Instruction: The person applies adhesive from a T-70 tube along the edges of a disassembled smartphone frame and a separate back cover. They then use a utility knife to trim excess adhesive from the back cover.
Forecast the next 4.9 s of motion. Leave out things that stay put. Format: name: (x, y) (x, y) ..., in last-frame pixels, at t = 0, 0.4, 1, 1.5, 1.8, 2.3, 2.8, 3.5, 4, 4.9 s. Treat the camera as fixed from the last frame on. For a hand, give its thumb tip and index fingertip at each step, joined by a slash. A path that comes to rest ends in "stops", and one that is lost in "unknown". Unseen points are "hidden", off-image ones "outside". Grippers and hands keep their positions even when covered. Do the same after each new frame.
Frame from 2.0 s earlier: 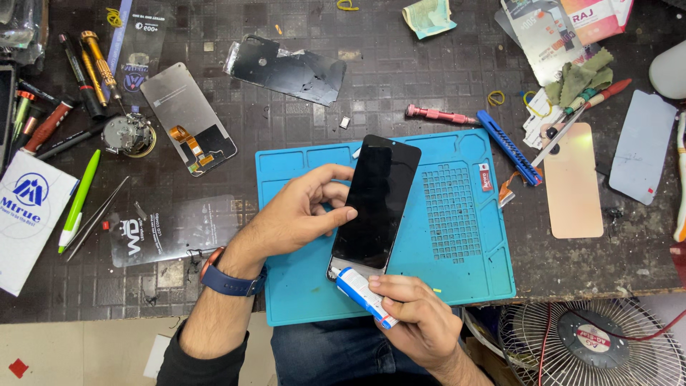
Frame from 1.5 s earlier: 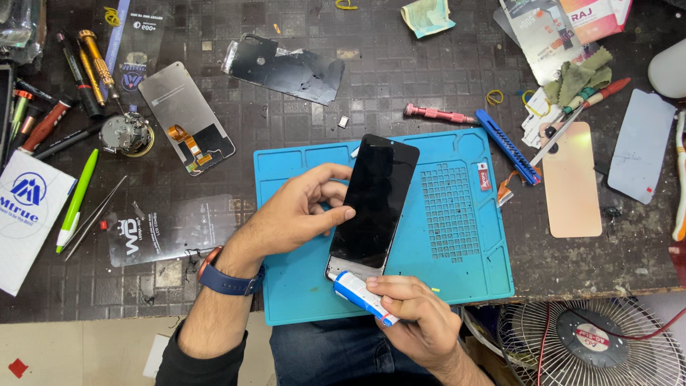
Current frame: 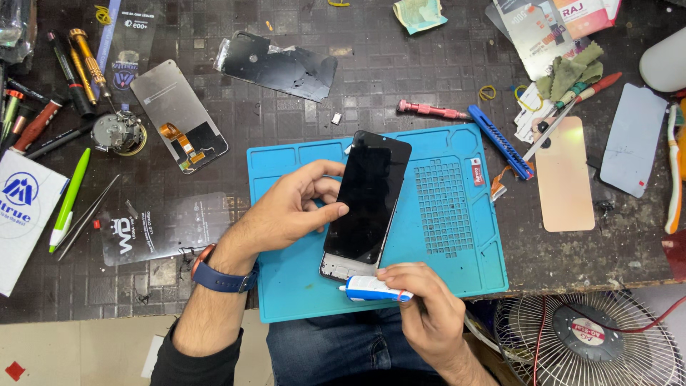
blue and white T-70 adhesive tube: (376, 289) (377, 279) (382, 282) (388, 283) (392, 284) (401, 286) (408, 288) (414, 288) (419, 284) (421, 277)
right hand: (395, 284)/(394, 279) (395, 277)/(394, 269) (399, 278)/(400, 270) (404, 279)/(404, 272) (409, 280)/(409, 273) (417, 280)/(416, 274) (425, 280)/(423, 275) (430, 280)/(429, 274) (435, 276)/(434, 269) (438, 272)/(437, 266)

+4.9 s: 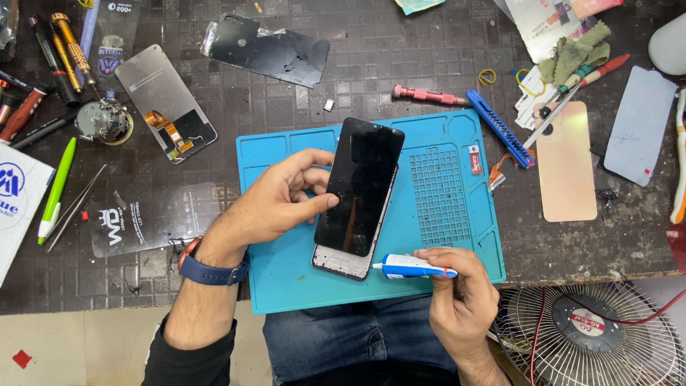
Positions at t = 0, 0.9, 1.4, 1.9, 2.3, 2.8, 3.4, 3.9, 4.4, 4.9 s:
disassembled smartphone with black screen: (358, 197) (359, 199) (358, 199) (359, 200) (359, 206) (360, 211) (357, 212) stops
blue and white T-70 adhesive tube: (415, 267) (419, 262) (412, 273) (407, 279) (476, 229) (489, 178) stops
left hand: (334, 201)/(342, 165) (334, 204)/(342, 169) (334, 204)/(342, 169) (334, 205)/(342, 170) (334, 219)/(345, 186) (335, 228)/(345, 193) (340, 227)/(343, 167) (341, 225)/(348, 168) (343, 224)/(344, 181) (348, 221)/(334, 169)
right hand: (435, 263)/(433, 256) (440, 259)/(439, 254) (433, 265)/(431, 262) (425, 271)/(425, 269) (497, 227)/(504, 220) (431, 176)/(446, 133) (380, 183)/(380, 148) (377, 185)/(376, 153) (374, 180)/(382, 154) (390, 174)/(393, 156)

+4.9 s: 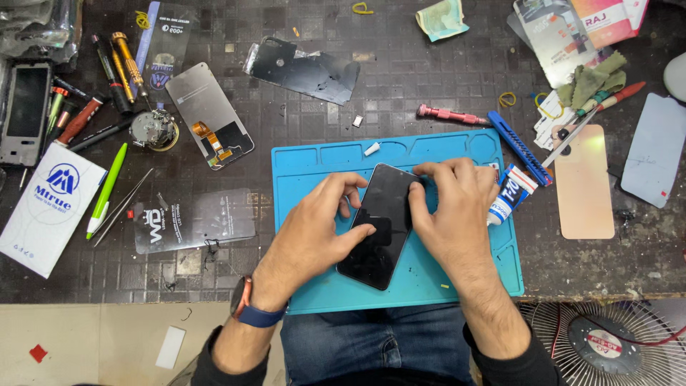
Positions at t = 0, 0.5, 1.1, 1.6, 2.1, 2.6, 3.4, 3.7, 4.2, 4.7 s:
disassembled smartphone with black screen: (378, 226) (382, 219) (381, 214) (363, 217) (383, 246) (383, 245) (382, 245) (382, 244) (342, 221) (343, 219)
peach-gold phone back cover with grey inside: (584, 181) (584, 181) (584, 181) (584, 181) (584, 181) (581, 189) (615, 189) (657, 179) (643, 189) (578, 231)
left hand: (373, 231)/(362, 182) (405, 273)/(387, 215) (391, 272)/(381, 215) (339, 233)/(350, 200) (357, 230)/(376, 214) (353, 240)/(374, 213) (373, 247)/(373, 214) (387, 281)/(373, 216) (344, 254)/(324, 197) (377, 259)/(350, 200)
right hand: (414, 188)/(417, 171) (423, 189)/(418, 178) (422, 194)/(414, 168) (395, 204)/(399, 154) (487, 230)/(501, 208) (550, 229)/(605, 224) (593, 228)/(676, 213) (658, 222)/outside (678, 244)/outside (592, 323)/(601, 318)

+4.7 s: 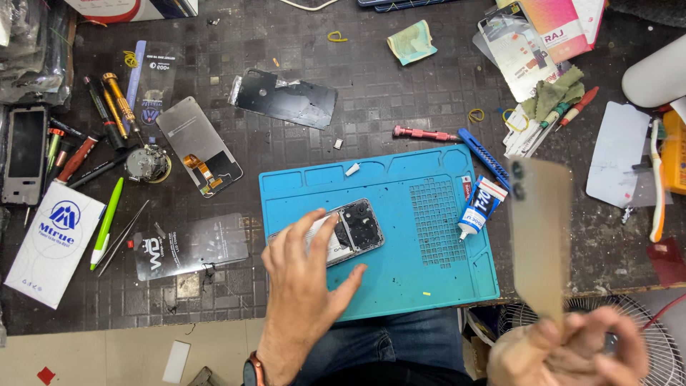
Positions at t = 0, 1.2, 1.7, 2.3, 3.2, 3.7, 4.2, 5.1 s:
disassembled smartphone with black screen: (327, 238) (307, 232) stops
blue and white T-70 adhesive tube: (481, 206) (481, 206) (481, 206) (481, 206) (424, 270) (373, 273) (378, 270) (378, 269)
small white tube cap: (352, 169) (352, 169) hidden hidden (478, 272) (466, 270) (412, 276) (410, 271)
peach-gold phone back cover with grey inside: (540, 238) (405, 254) (397, 244) stops
left hand: (362, 271)/(333, 219) (314, 262)/(286, 213) (315, 263)/(286, 205) (434, 318)/(406, 259) (449, 297)/(424, 228) (406, 263)/(385, 269) (406, 257)/(386, 261) (407, 259)/(386, 262)
right hand: (561, 320)/(568, 314) (421, 301)/(425, 293) (368, 193)/(349, 169) (405, 197)/(400, 190) (417, 282)/(463, 276) (459, 268)/(447, 274) (411, 282)/(422, 265) (413, 274)/(421, 261)

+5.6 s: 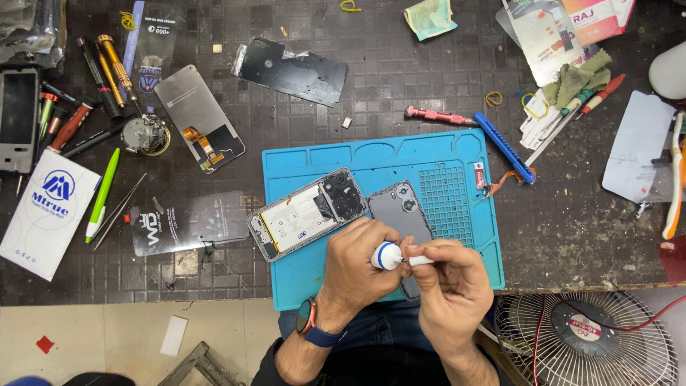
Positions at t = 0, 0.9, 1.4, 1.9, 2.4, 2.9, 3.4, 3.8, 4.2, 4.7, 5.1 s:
disassembled smartphone with black screen: (308, 214) (308, 214) (308, 214) (311, 214) (292, 202) stops
blue and white T-70 adhesive tube: (386, 256) (384, 282) (606, 216) (624, 215) stops
small white tube cap: (420, 259) (347, 281) (633, 166) (670, 202) stops
peach-gold phone back cover with grey inside: (402, 219) (402, 219) (402, 219) (430, 245) (403, 253) (430, 245) (426, 243) (422, 242) (418, 241) (406, 248) (407, 254)
blue utility knife: (505, 147) (505, 147) (505, 147) (505, 147) (505, 147) (500, 144) (486, 185) (544, 214) (502, 225) (454, 223) (517, 234)
left hand: (417, 250)/(394, 249) (406, 296)/(399, 242) (393, 247)/(362, 218) (335, 238)/(298, 176) (348, 234)/(325, 192) (395, 245)/(393, 214) (394, 244)/(394, 220) (394, 246)/(392, 226) (393, 247)/(393, 228) (393, 247)/(396, 222) (390, 254)/(393, 219)
right hand: (417, 265)/(429, 251) (386, 291)/(407, 237) (572, 227)/(614, 221) (409, 285)/(445, 247) (400, 288)/(427, 247) (494, 154)/(501, 133) (488, 194)/(487, 175) (565, 230)/(535, 201) (493, 225)/(499, 219) (443, 231)/(434, 214) (487, 241)/(451, 207)

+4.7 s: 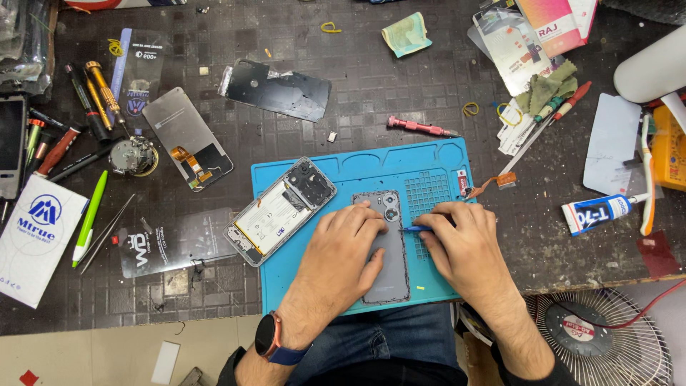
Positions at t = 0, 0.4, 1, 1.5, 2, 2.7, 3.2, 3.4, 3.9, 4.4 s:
peach-gold phone back cover with grey inside: (384, 248) (387, 254) (369, 256) (375, 255) (373, 249) (372, 247) (370, 250) (369, 253) stops
blue utility knife: (439, 227) (499, 234) (460, 235) (469, 235) (453, 226) (454, 222) (454, 221) (453, 218) (455, 224) (457, 226)
left hand: (381, 254)/(383, 229) (379, 261)/(380, 226) (417, 213)/(414, 203) (402, 209)/(397, 202) (397, 210)/(396, 202) (401, 210)/(398, 200) stops
right hand: (430, 235)/(420, 219) (472, 243)/(435, 212) (465, 242)/(451, 214) (439, 237)/(430, 220) (417, 233)/(416, 222) (415, 229)/(412, 215) stops

